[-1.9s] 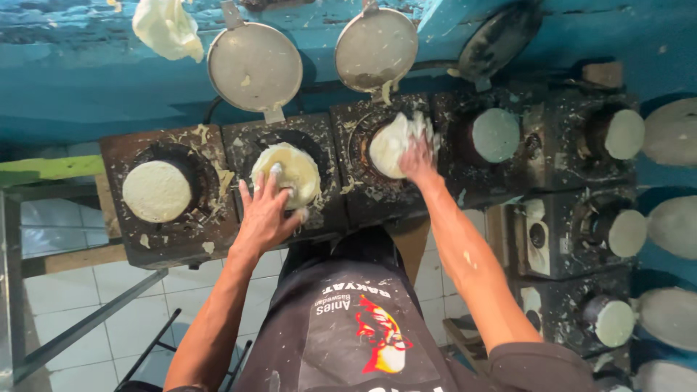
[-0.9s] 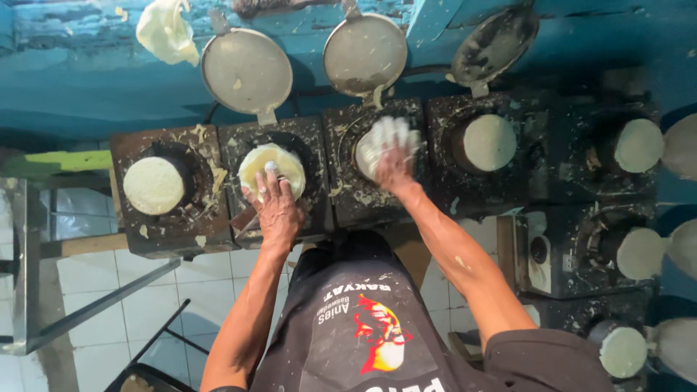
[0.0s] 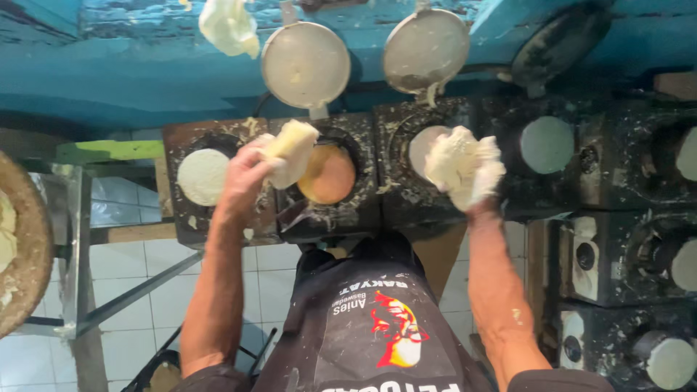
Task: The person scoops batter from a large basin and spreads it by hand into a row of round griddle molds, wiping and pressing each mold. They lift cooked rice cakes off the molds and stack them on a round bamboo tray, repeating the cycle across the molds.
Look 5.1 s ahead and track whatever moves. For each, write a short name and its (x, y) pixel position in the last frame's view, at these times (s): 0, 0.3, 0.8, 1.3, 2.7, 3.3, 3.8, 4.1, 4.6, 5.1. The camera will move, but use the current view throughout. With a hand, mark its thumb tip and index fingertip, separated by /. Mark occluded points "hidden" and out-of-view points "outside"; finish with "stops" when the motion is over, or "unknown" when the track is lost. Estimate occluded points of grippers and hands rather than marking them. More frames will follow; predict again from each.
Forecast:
lump of sticky dough: (463, 166) (335, 169) (340, 165) (342, 164) (338, 188) (213, 228) (210, 242) (218, 247) (150, 262) (188, 241)
stack of thin round rice cakes: (290, 150) (190, 142) (207, 173) (206, 173) (153, 233) outside outside outside outside outside
left hand: (278, 162)/(283, 153) (209, 184)/(202, 165) (232, 219)/(215, 192) (227, 219)/(210, 181) (141, 241)/(146, 223) outside outside outside outside outside
right hand: (493, 142)/(456, 135) (328, 181)/(317, 170) (323, 178)/(337, 154) (322, 169)/(320, 151) (327, 160)/(327, 150) (219, 202)/(200, 194) (212, 222)/(203, 204) (218, 227)/(215, 208) (165, 243)/(134, 231) (196, 218)/(175, 206)

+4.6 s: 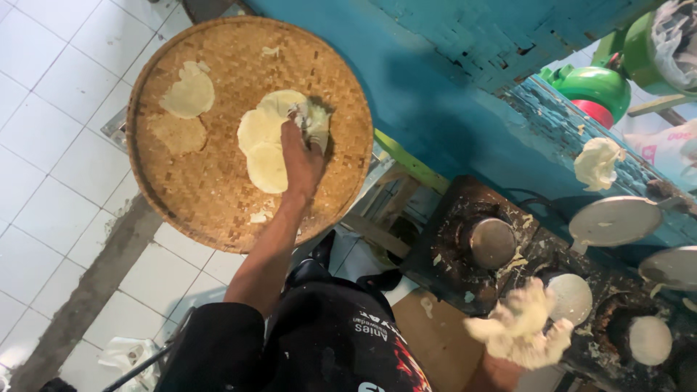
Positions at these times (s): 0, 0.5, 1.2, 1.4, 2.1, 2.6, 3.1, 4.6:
lump of sticky dough: (521, 324) (495, 302) (506, 368) (517, 371) (533, 377) (552, 381) (549, 381) (498, 236)
stack of thin round rice cakes: (309, 125) (275, 171) (288, 170) (278, 174) stops
left hand: (311, 142)/(302, 117) (260, 167)/(232, 149) (291, 188)/(269, 161) (385, 232)/(386, 212) (441, 312)/(430, 305) (440, 302)/(421, 300) (442, 302)/(424, 302) (420, 253)/(414, 236)
right hand: (565, 328)/(538, 298) (529, 296)/(506, 269) (551, 374)/(522, 344) (558, 378)/(520, 343) (561, 373)/(539, 351) (578, 370)/(551, 350) (574, 370)/(549, 352) (473, 249)/(488, 232)

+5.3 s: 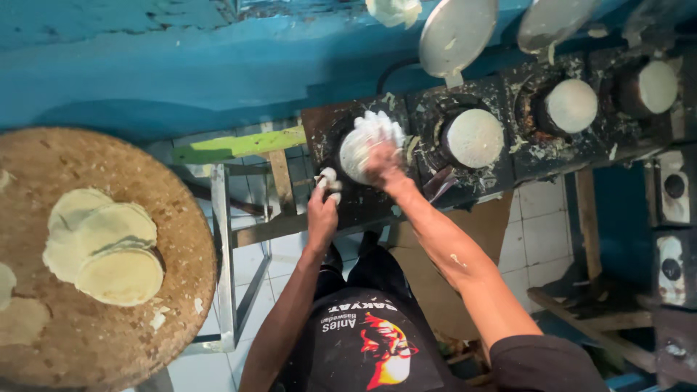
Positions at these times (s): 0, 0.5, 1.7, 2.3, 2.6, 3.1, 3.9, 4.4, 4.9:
lump of sticky dough: (372, 137) (400, 141) outside outside outside outside outside outside outside
left hand: (334, 193)/(331, 173) (329, 189)/(320, 173) (562, 274)/(555, 267) outside outside outside outside outside outside
right hand: (356, 155)/(362, 134) (409, 121)/(399, 119) outside outside outside outside outside outside outside

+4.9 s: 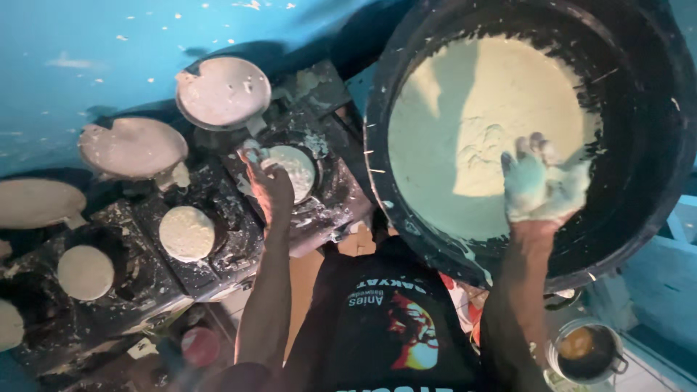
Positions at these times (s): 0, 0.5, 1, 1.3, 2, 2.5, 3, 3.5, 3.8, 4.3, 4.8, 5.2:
lump of sticky dough: (539, 185) (483, 228) (492, 233) (476, 253) (293, 150) (273, 173) (281, 192) (282, 170) (275, 173) (334, 143) (191, 209) (207, 210)
stack of thin round rice cakes: (288, 174) (287, 172) (289, 171) (312, 165) (191, 227) (197, 226) (182, 229) (187, 224) (189, 224) (171, 235) (74, 265) (89, 262)
left hand: (277, 169)/(246, 147) (258, 164)/(224, 148) (275, 168)/(236, 147) (294, 169)/(271, 144) (176, 239)/(142, 230) (193, 239)/(159, 225) (227, 214)/(184, 200) (222, 222)/(185, 221) (227, 216)/(192, 217) (164, 255)/(169, 247) (92, 273)/(76, 259) (110, 286)/(100, 266)
right hand: (588, 171)/(540, 168) (520, 218)/(478, 206) (527, 228)/(500, 205) (499, 243)/(487, 207) (276, 199)/(273, 182) (269, 192)/(269, 172) (269, 214)/(264, 193) (267, 187)/(268, 164) (273, 187)/(270, 162) (336, 126)/(320, 124) (176, 230)/(179, 215) (190, 220)/(200, 205)

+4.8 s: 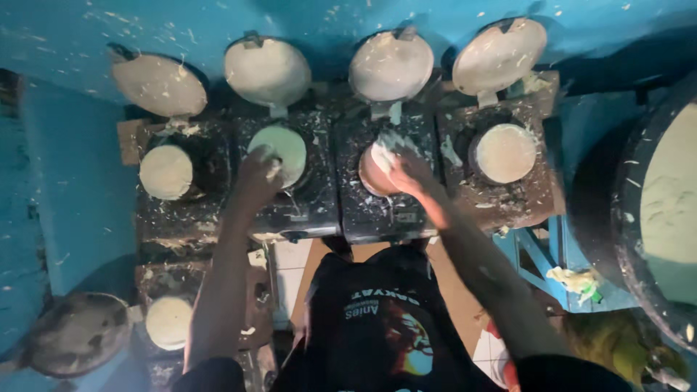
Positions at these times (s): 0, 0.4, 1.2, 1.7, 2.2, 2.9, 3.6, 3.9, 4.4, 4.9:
lump of sticky dough: (390, 152) (402, 160) (394, 155) (450, 143) (389, 152) (289, 150) (294, 154) (280, 162) (319, 124) (275, 145)
stack of thin round rice cakes: (277, 155) (279, 159) (279, 156) (274, 161) (186, 181) (165, 324) (181, 321) (172, 326) (152, 330) (152, 330)
thin round rice cake: (166, 172) (166, 172) (166, 172) (166, 172) (166, 172) (166, 172) (166, 172) (166, 172) (165, 171) (123, 166)
left hand: (285, 169)/(278, 149) (282, 189)/(279, 167) (298, 169)/(282, 159) (300, 185)/(281, 167) (172, 204)/(167, 196) (174, 345)/(159, 337) (207, 345)/(191, 335) (194, 338)/(169, 333) (186, 191)/(169, 170) (100, 165)/(102, 154)
right hand: (368, 165)/(370, 153) (383, 162)/(392, 152) (386, 169)/(390, 154) (432, 147)/(433, 140) (374, 134)/(364, 135) (280, 171)/(280, 159) (289, 161)/(287, 149) (283, 158)/(279, 148) (315, 113)/(315, 103) (269, 148)/(263, 148)

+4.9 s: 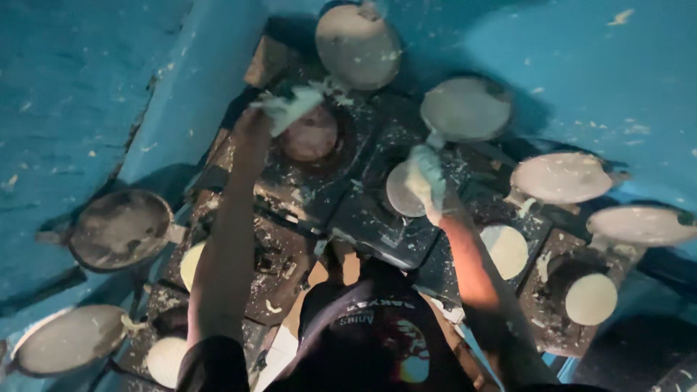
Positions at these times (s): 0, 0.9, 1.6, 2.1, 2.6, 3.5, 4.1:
lump of sticky dough: (427, 177) (318, 112) (315, 111) (313, 110) (339, 106) (200, 272) (217, 291)
stack of thin round rice cakes: (193, 266) (217, 266) (210, 267) (217, 265) (213, 271) (179, 347) (174, 348)
left hand: (280, 101)/(284, 90) (226, 293)/(217, 282) (220, 290)/(211, 276) (238, 301)/(234, 282) (226, 304)/(214, 287) (204, 377)/(185, 370) (188, 367)/(172, 361)
right hand: (422, 177)/(412, 171) (303, 151)/(315, 138) (296, 126)/(305, 115) (296, 129)/(300, 113) (346, 97)/(354, 89) (200, 294)/(181, 278) (208, 297)/(192, 281)

